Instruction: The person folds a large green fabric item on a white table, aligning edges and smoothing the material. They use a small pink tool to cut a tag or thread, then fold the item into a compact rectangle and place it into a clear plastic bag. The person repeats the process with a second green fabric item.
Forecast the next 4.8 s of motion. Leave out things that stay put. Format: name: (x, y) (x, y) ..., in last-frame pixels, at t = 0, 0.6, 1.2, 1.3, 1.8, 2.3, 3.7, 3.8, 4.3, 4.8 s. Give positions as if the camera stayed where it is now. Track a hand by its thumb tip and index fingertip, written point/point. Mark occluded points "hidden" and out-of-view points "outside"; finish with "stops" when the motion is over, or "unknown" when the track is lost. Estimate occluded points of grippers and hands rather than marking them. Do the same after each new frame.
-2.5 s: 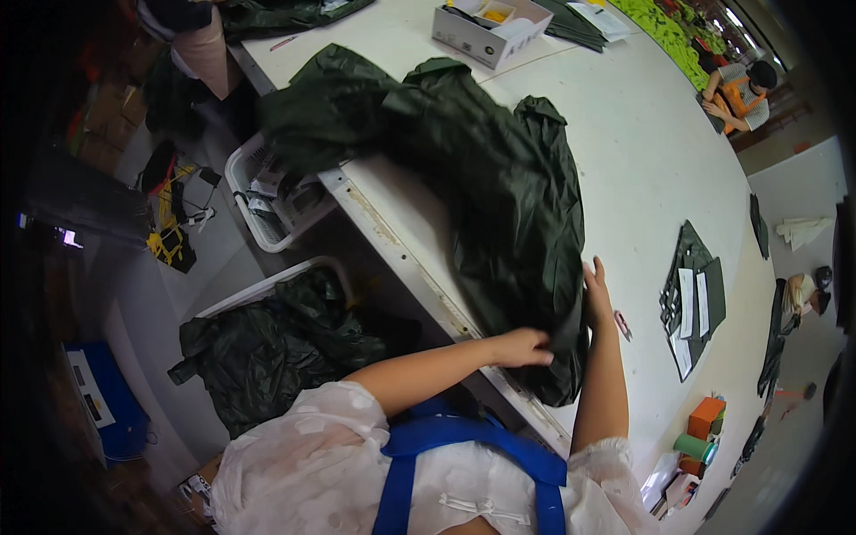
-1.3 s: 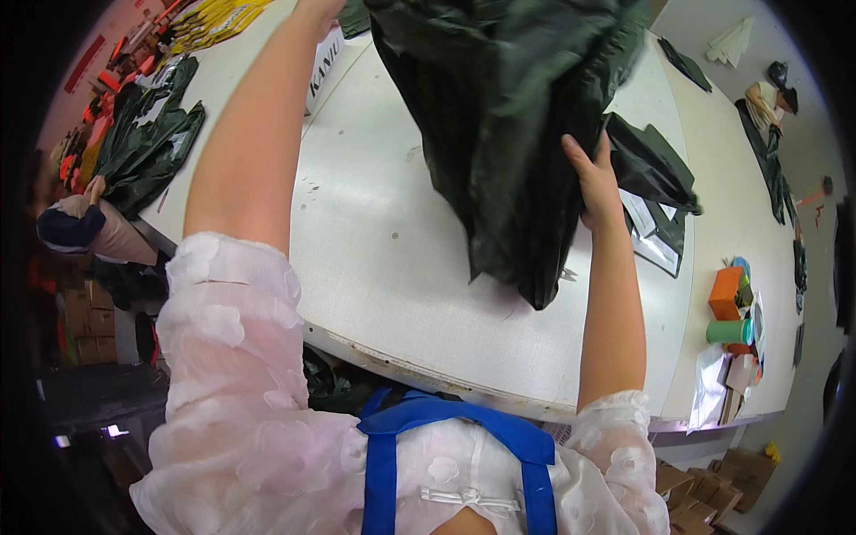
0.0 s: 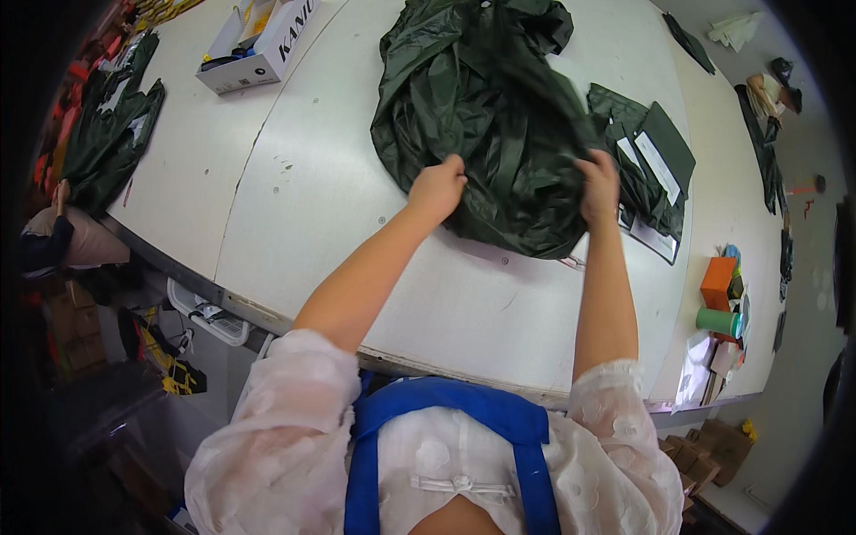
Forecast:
dark green hooded rain jacket: (488, 127) (475, 132) (464, 215) (471, 236) (499, 275) (468, 230) (494, 221) (492, 226) stops
left hand: (465, 184)/(455, 172) (452, 240)/(436, 212) (431, 339)/(428, 298) (429, 353)/(428, 313) (457, 359)/(464, 323) (401, 370)/(406, 334) (408, 300)/(394, 298) (404, 296)/(391, 293) (375, 310)/(357, 280) (469, 370)/(487, 345)
right hand: (584, 167)/(587, 156) (516, 149)/(512, 124) (465, 349)/(466, 322) (470, 353)/(471, 335) (489, 344)/(472, 324) (542, 359)/(537, 344) (497, 382)/(495, 367) (503, 398)/(499, 392) (449, 380)/(467, 349) (519, 355)/(557, 352)

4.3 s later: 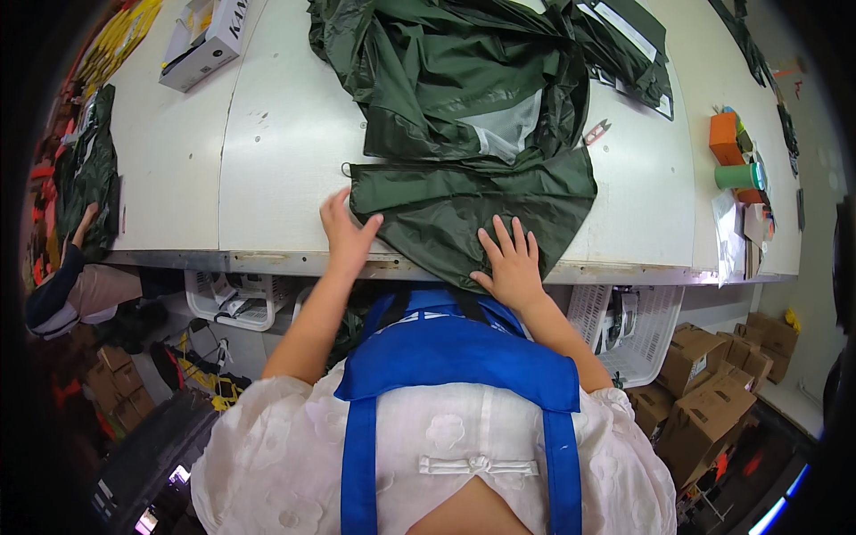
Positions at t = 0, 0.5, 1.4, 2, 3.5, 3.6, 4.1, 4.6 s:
left hand: (377, 219)/(351, 196) (492, 249)/(502, 216) (481, 238)/(494, 207) (480, 254)/(482, 227) (474, 257)/(479, 235) (474, 258)/(480, 235) (471, 221)/(462, 210) (460, 199)/(458, 199)
right hand: (476, 272)/(483, 231) (541, 227)/(580, 215) (537, 257)/(518, 225) (504, 224)/(516, 222) (475, 180)/(472, 173) (474, 179)/(471, 172) (471, 187)/(472, 182) (481, 175)/(481, 183)

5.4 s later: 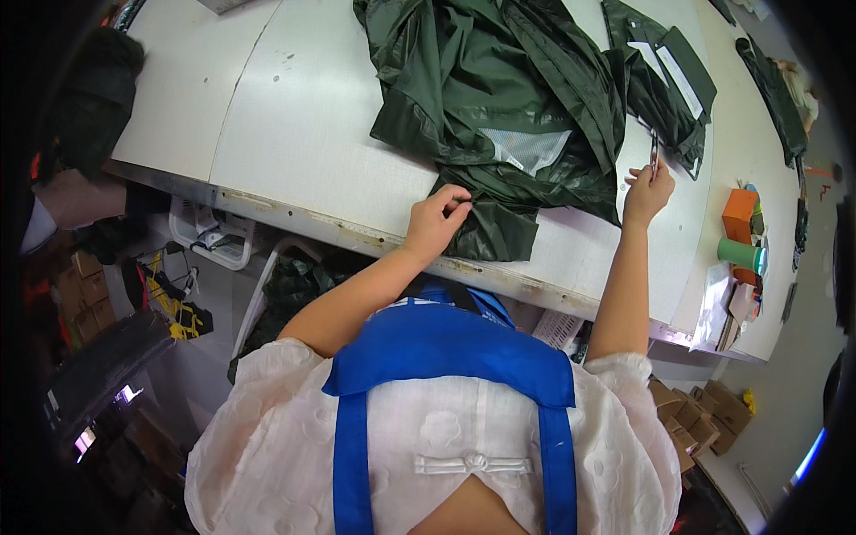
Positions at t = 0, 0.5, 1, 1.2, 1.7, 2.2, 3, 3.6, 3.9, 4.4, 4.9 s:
dark green hooded rain jacket: (492, 94) (488, 93) (487, 96) (489, 96) (486, 88) (484, 86) (484, 50) (482, 66) (489, 72) (483, 76) (486, 55)
small pink thread snips: (654, 156) (516, 185) (494, 206) (490, 207) (493, 207) (533, 207) (623, 259) stops
left hand: (466, 207)/(463, 196) (472, 191)/(465, 183) (466, 207)/(461, 200) (466, 210)/(461, 202) (466, 214)/(461, 209) (465, 217)/(461, 212) (467, 223)/(467, 213) (470, 213)/(471, 201) (477, 207)/(478, 200) (481, 196)/(478, 190) (473, 190)/(467, 177)
right hand: (639, 166)/(641, 153) (516, 189)/(518, 183) (495, 210)/(498, 203) (494, 208)/(495, 200) (492, 213)/(497, 203) (540, 213)/(542, 201) (490, 242)/(493, 227) (491, 221)/(493, 205) (533, 193)/(542, 186) (492, 221)/(500, 195) (507, 198)/(515, 192)

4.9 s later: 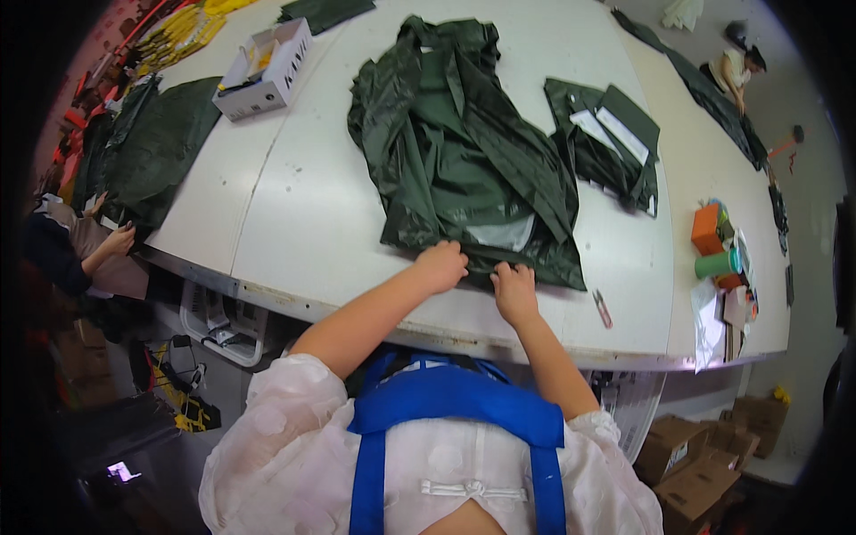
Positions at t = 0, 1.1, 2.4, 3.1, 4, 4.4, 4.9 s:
dark green hooded rain jacket: (461, 160) (454, 155) (456, 172) (447, 196) (458, 200) stops
left hand: (464, 276)/(458, 266) (453, 258)/(458, 249) (414, 261)/(414, 253) (404, 259)/(404, 256) (477, 301)/(473, 295) (500, 316)/(499, 308) (512, 315)/(502, 316)
right hand: (493, 279)/(499, 273) (506, 276)/(504, 266) (463, 291)/(462, 275) (469, 296)/(460, 276) (503, 316)/(511, 305) (534, 309)/(533, 294) (527, 314)/(527, 304)

